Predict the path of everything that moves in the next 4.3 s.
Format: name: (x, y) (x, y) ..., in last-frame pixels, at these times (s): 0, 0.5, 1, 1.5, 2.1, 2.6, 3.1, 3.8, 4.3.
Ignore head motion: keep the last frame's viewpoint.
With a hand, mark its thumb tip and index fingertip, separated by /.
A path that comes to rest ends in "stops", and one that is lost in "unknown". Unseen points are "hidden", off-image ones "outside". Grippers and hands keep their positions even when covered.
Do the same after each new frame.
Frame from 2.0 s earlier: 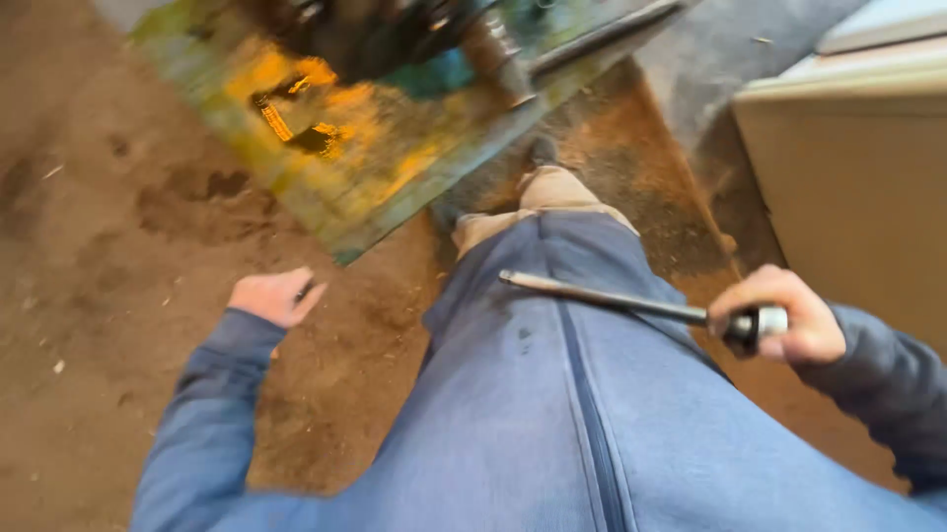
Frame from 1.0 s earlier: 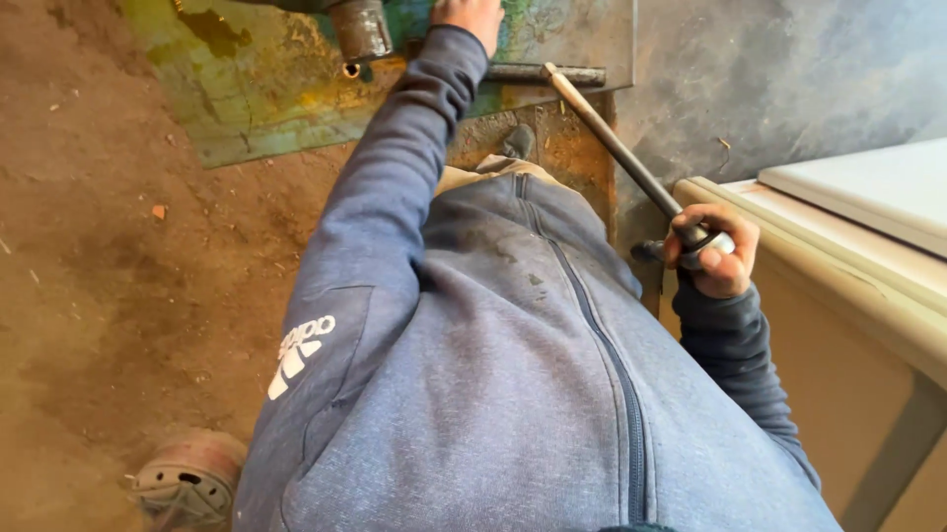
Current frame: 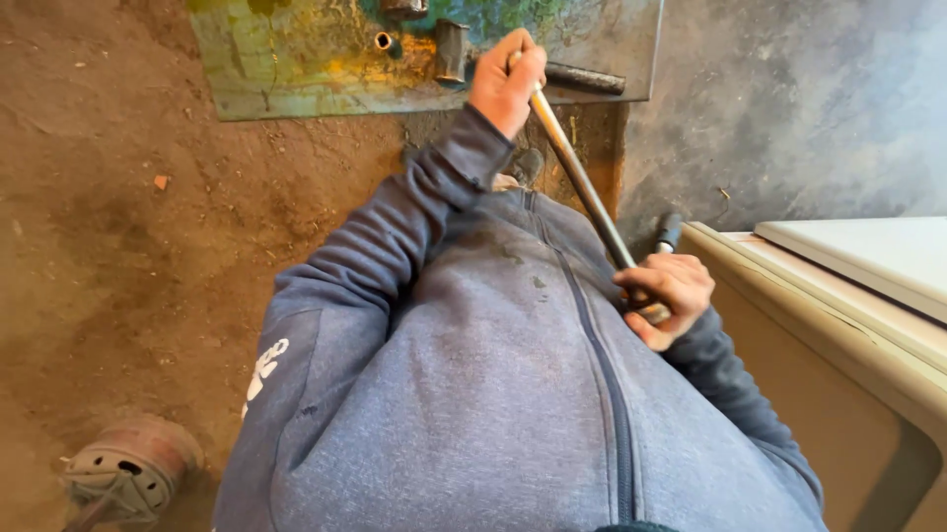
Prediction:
ratchet wrench with black grip: (661, 266) (685, 178) (714, 163) (728, 188) (603, 191) (627, 194) (664, 206) (622, 167) (426, 328)
long steel extension bar: (577, 177) (556, 102) (569, 78) (607, 76) (596, 101) (613, 88) (612, 95) (557, 158) (371, 303)
metal-handled hammer: (518, 68) (518, 68) (518, 68) (518, 68) (518, 68) (518, 68) (518, 68) (674, 59) (616, 80)
shiny chrome socket: hidden hidden hidden hidden hidden hidden hidden (521, 65) (321, 262)
left hand: (540, 53)/(533, 73) outside/(548, 25) (562, 25)/(603, 18) (607, 89)/(619, 88) (584, 83)/(593, 70) (608, 86)/(619, 71) (600, 100)/(604, 92) (596, 199)/(588, 211) (391, 306)/(401, 315)
right hand: (623, 311)/(620, 275) (545, 204)/(553, 174) (558, 198)/(559, 147) (589, 178)/(631, 110) (580, 189)/(611, 120) (590, 201)/(611, 131) (591, 206)/(621, 145) (627, 103)/(643, 84) (573, 99)/(596, 70)

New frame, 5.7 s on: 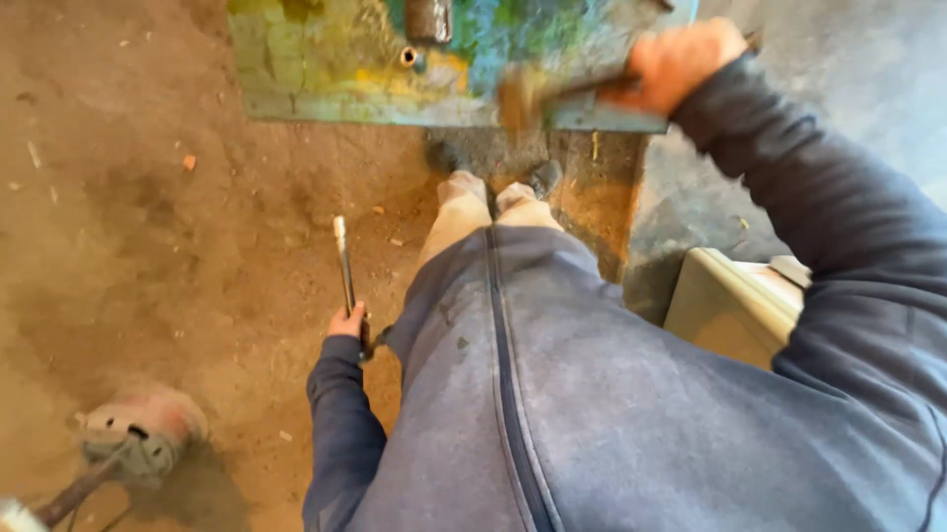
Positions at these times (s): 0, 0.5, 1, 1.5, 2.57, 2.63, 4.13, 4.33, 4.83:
ratchet wrench with black grip: (377, 341) (384, 365) (377, 336) (367, 299) (374, 297) (370, 300) (725, 200) (794, 148) (812, 80)
long steel extension bar: (349, 288) (351, 306) (350, 272) (359, 242) (348, 254) (347, 255) (441, 183) (456, 163) (568, 119)
metal-handled hammer: (580, 89) (578, 191) (640, 181) (634, 217) hidden hidden (597, 76) stops
shiny chrome socket: (339, 228) (335, 252) (344, 215) (355, 190) (323, 206) (323, 205) (396, 128) (401, 83) (549, 15)
left hand: (368, 303)/(368, 316) (364, 299)/(366, 311) (367, 289)/(368, 303) (370, 260)/(368, 276) (363, 256)/(366, 268) (362, 256)/(365, 267) (445, 183)/(459, 195) (474, 179)/(483, 188) (564, 158)/(575, 144)
right hand: (605, 96)/(660, 69) (601, 179)/(635, 145) (656, 179)/(703, 145) (639, 220)/(689, 203) unknown

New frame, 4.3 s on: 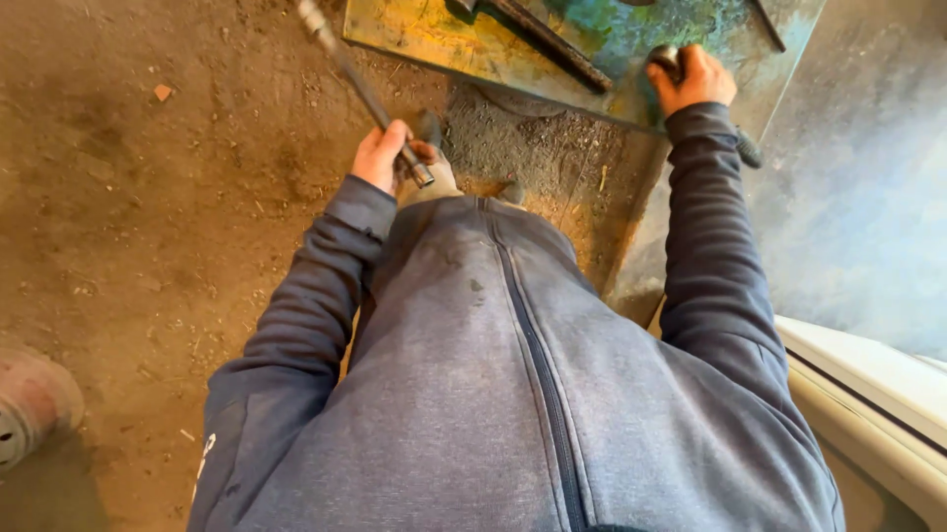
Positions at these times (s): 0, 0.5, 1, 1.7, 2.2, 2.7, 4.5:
ratchet wrench with black grip: (707, 106) (715, 30) (715, 30) (715, 30) (715, 30) (715, 30) hidden
long steel extension bar: (374, 108) (488, 67) (511, 63) (520, 60) (517, 61) (518, 62) (500, 60)
shiny chrome socket: (311, 15) outside outside hidden hidden hidden hidden
left hand: (393, 125)/(405, 137) (490, 112)/(502, 99) (508, 16)/(521, 6) (525, 18)/(526, 9) (519, 20)/(528, 1) (529, 64)/(525, 62) (505, 59)/(512, 55)
right hand: (655, 65)/(679, 58) (490, 137)/(503, 121) (497, 104)/(516, 91) (506, 109)/(519, 101) (507, 108)/(517, 95) (518, 125)/(499, 130) (499, 91)/(502, 94)

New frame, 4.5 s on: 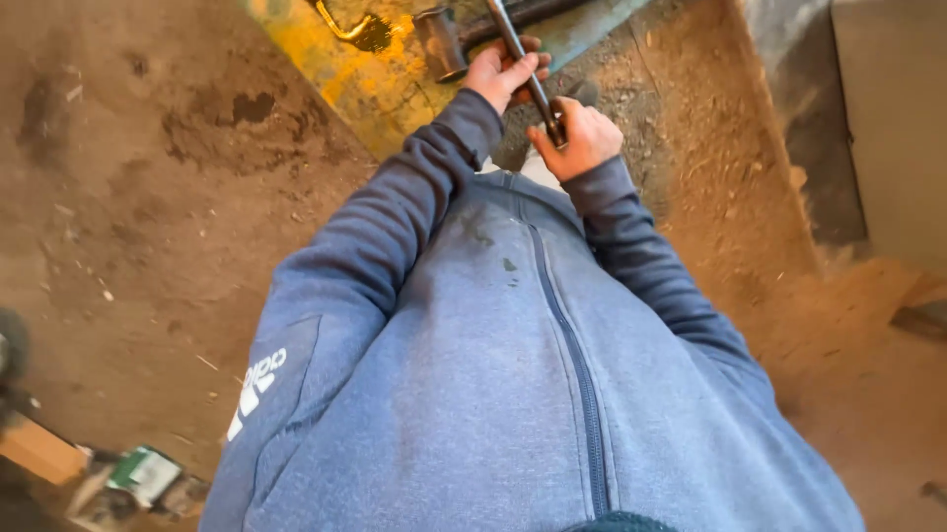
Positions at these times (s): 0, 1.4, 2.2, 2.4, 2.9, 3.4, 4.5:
long steel extension bar: (527, 66) (520, 48) (508, 83) (498, 111) (612, 107) (615, 92) (584, 78)
shiny chrome socket: hidden outside outside (461, 18) hidden hidden hidden
left hand: (530, 52)/(534, 39) (521, 56)/(524, 49) (501, 92)/(506, 84) (505, 131)/(509, 122) (600, 98)/(604, 86) (609, 96)/(617, 81) (605, 111)/(596, 103)
right hand: (547, 116)/(551, 104) (539, 122)/(564, 105) (528, 134)/(529, 149) (527, 174)/(539, 181) (630, 147)/(637, 144) (634, 139)/(637, 136) (617, 132)/(609, 143)

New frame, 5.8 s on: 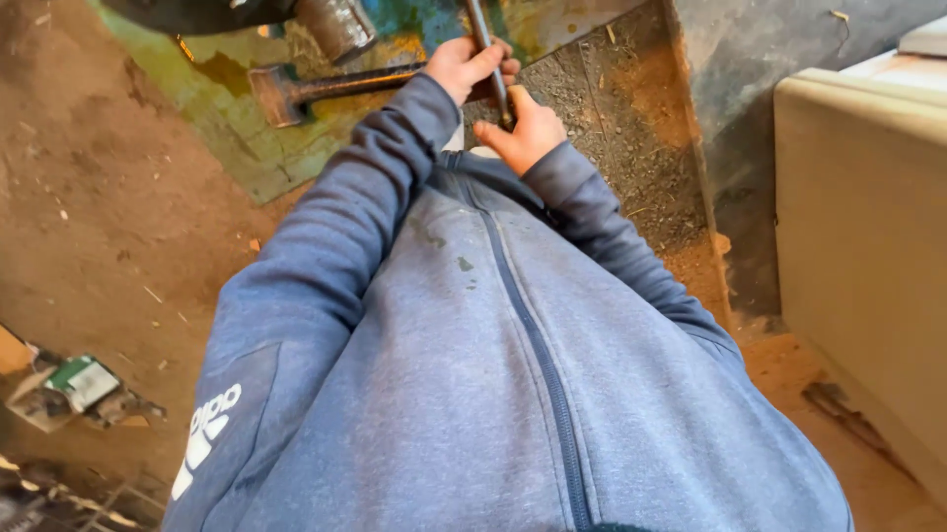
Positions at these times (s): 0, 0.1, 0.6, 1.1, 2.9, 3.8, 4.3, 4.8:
ratchet wrench with black grip: hidden hidden outside outside hidden (724, 68) (719, 59) (689, 55)
long steel extension bar: (488, 52) (491, 47) (509, 54) (512, 54) (564, 63) (609, 73) (606, 55) (603, 37)
left hand: (496, 47)/(505, 49) (506, 47)/(511, 51) (519, 48)/(530, 51) (538, 57)/(547, 55) (555, 48)/(574, 58) unknown
right hand: (479, 116)/(488, 114) (486, 108)/(497, 117) (505, 113)/(513, 102) (532, 114)/(519, 132) unknown

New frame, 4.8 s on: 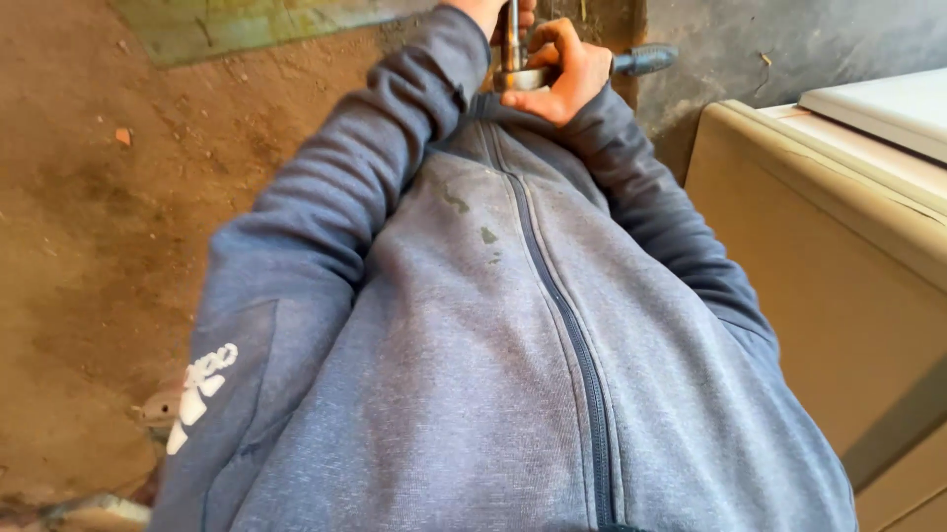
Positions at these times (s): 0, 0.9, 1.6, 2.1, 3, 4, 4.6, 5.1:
ratchet wrench with black grip: (595, 68) (512, 18) (478, 40) (573, 6) (569, 19) (571, 19) (583, 82) (506, 160)
long steel extension bar: (512, 27) outside outside outside outside outside outside outside
right hand: (499, 104)/(534, 43) (537, 8)/outside (489, 45)/(495, 9) outside outside (598, 13)/outside (611, 80)/(635, 60) (565, 136)/(590, 126)

